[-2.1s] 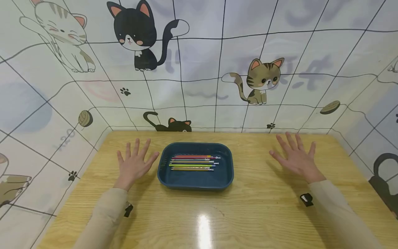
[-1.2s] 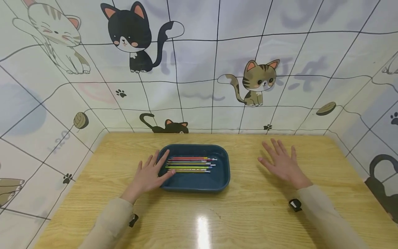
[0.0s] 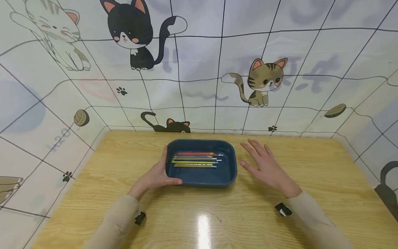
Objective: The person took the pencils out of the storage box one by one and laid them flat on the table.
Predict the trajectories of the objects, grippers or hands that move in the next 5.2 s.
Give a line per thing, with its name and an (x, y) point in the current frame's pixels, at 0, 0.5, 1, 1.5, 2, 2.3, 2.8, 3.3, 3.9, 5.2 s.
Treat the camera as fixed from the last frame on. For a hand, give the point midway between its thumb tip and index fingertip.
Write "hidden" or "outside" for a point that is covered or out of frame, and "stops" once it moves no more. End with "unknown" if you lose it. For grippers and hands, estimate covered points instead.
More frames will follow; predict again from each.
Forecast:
dark blue plastic storage box: (201, 163) (202, 163) (202, 162) (202, 162) (202, 162) (202, 162) (199, 159) (198, 155) (204, 150) (206, 148)
golden yellow pencil: (195, 167) (195, 167) (195, 167) (198, 166) (199, 170) (200, 169) (208, 160) (223, 169) (227, 187) (220, 183)
right hand: (244, 153) (225, 155) (208, 164) (204, 167) (203, 169) (204, 168) (216, 162) (232, 169) (237, 187) (230, 184)

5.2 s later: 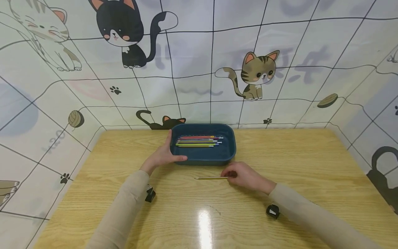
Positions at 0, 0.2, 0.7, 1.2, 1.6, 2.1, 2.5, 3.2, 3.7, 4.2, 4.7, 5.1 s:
dark blue plastic storage box: (203, 144) (203, 144) (203, 145) (203, 144) (204, 144) (211, 143) (215, 142) stops
tan yellow pencil: (195, 146) (195, 146) (195, 146) (195, 146) (195, 146) (195, 146) (195, 146) (209, 147) (209, 146) (212, 147) (220, 172) (222, 181)
left hand: (181, 143) (181, 143) (181, 143) (181, 143) (182, 142) (188, 140) (193, 140) stops
right hand: (227, 178) (226, 179) (230, 172) (219, 161) (212, 150) (209, 148) (214, 144) (217, 145) (217, 144) (225, 146) (232, 170) (233, 179)

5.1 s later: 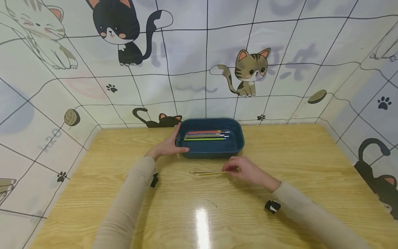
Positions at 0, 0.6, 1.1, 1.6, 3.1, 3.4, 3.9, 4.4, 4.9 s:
right hand: (228, 173) (227, 177) (226, 177) (226, 176) (218, 139) (218, 138) (215, 138) (214, 140) (215, 142)

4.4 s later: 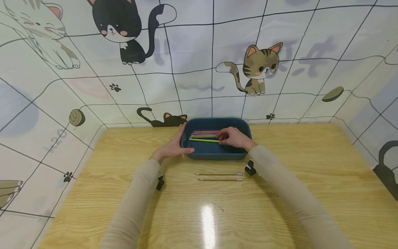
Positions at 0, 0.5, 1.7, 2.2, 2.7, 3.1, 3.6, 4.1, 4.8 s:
lime green pencil: (211, 140) (211, 142) (211, 137) (214, 135) (215, 144) (221, 160) (224, 177) (223, 181) (222, 187)
right hand: (220, 141) (221, 142) (220, 136) (225, 135) (229, 143) (235, 159) (237, 176) (236, 182) (239, 187)

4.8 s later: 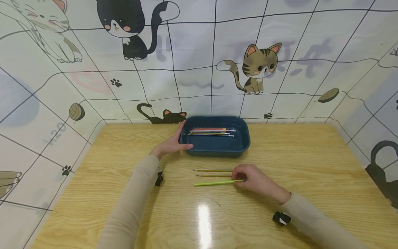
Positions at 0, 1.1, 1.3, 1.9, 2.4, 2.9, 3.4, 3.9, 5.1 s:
right hand: (237, 183) (235, 182) (235, 182) (236, 177) (232, 159) (225, 138) (221, 135) stops

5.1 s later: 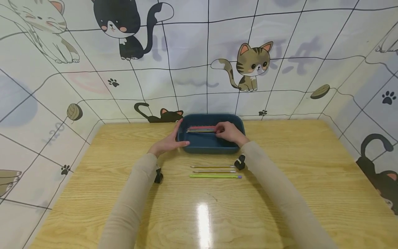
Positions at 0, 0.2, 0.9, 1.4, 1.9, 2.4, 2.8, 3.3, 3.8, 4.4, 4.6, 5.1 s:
navy and white striped pencil: (208, 131) (209, 130) (207, 126) (214, 130) (218, 143) (219, 161) (215, 173) (216, 179) stops
right hand: (218, 133) (217, 132) (217, 128) (226, 133) (231, 146) (231, 162) (228, 174) (232, 180) stops

